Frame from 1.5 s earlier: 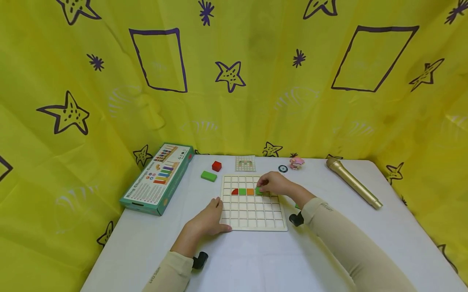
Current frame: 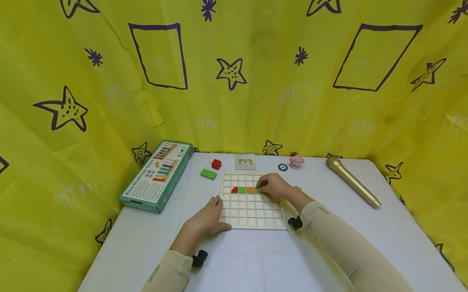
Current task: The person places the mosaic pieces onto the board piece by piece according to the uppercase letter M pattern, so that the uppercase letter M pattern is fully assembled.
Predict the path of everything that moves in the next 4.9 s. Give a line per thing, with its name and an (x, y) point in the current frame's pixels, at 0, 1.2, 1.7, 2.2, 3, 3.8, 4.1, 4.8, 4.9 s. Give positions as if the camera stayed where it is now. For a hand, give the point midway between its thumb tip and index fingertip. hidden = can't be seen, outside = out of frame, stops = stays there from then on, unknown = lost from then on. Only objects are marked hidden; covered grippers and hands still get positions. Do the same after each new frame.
right hand: (261, 190) (277, 195) (285, 198) (295, 202) (309, 211) (316, 216) stops

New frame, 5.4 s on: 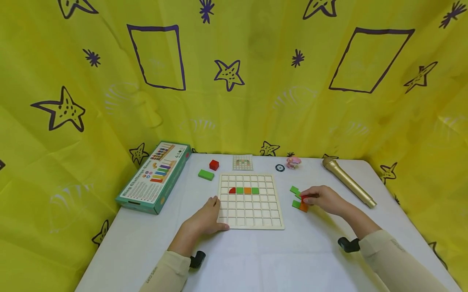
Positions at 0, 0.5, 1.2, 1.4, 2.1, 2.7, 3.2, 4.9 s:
red quarter-circle tile: (303, 198) (289, 190) (273, 186) (269, 187) (263, 191) stops
right hand: (306, 200) (291, 191) (275, 185) (272, 186) (264, 189) (264, 190) (264, 190) (288, 196)

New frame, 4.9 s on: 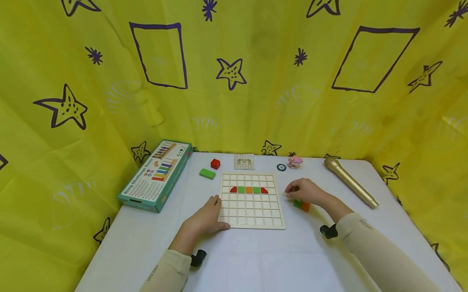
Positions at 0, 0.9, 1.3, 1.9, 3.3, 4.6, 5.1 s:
green square tile: (297, 204) (297, 204) (297, 204) (295, 201) (257, 190) (232, 196) (233, 197)
right hand: (289, 195) (300, 205) (299, 206) (297, 202) (260, 189) (235, 195) (236, 197)

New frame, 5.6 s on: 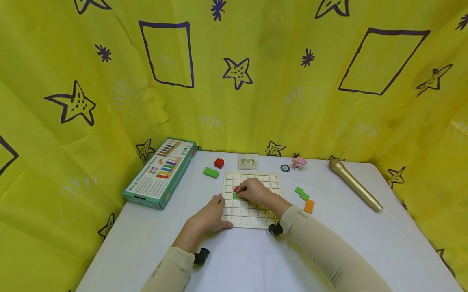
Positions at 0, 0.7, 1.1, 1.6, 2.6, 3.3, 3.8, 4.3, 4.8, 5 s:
orange square tile: (308, 209) (308, 209) (308, 209) (308, 209) (308, 209) (309, 209) (307, 210) (307, 210) (302, 208) (298, 204)
right hand: (239, 196) (246, 195) (259, 196) (278, 194) (307, 203) (312, 210) (310, 211) (309, 211) (306, 208) (301, 204)

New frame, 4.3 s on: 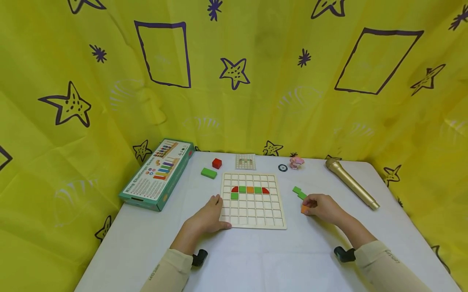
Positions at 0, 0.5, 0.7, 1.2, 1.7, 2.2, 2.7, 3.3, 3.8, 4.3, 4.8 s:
orange square tile: (305, 209) (300, 207) (295, 203) (280, 196) (265, 194) (252, 196) (242, 199) (236, 202) stops
right hand: (307, 211) (303, 207) (299, 203) (283, 195) (268, 194) (256, 194) (245, 197) (239, 200) (238, 203) stops

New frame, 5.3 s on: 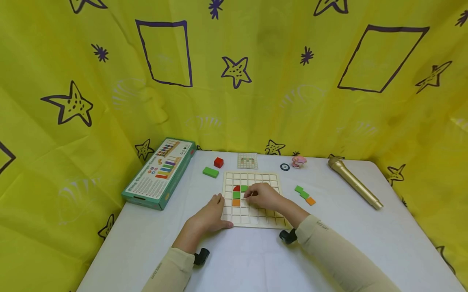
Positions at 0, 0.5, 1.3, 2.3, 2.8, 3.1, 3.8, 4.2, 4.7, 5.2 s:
green square tile: (299, 189) (299, 189) hidden (299, 189) (298, 188) (297, 188) (289, 188) (281, 188) (275, 189) (264, 190)
right hand: (248, 199) (265, 194) (292, 187) (302, 190) (301, 190) (300, 189) (293, 186) (286, 186) (279, 187) (269, 188)

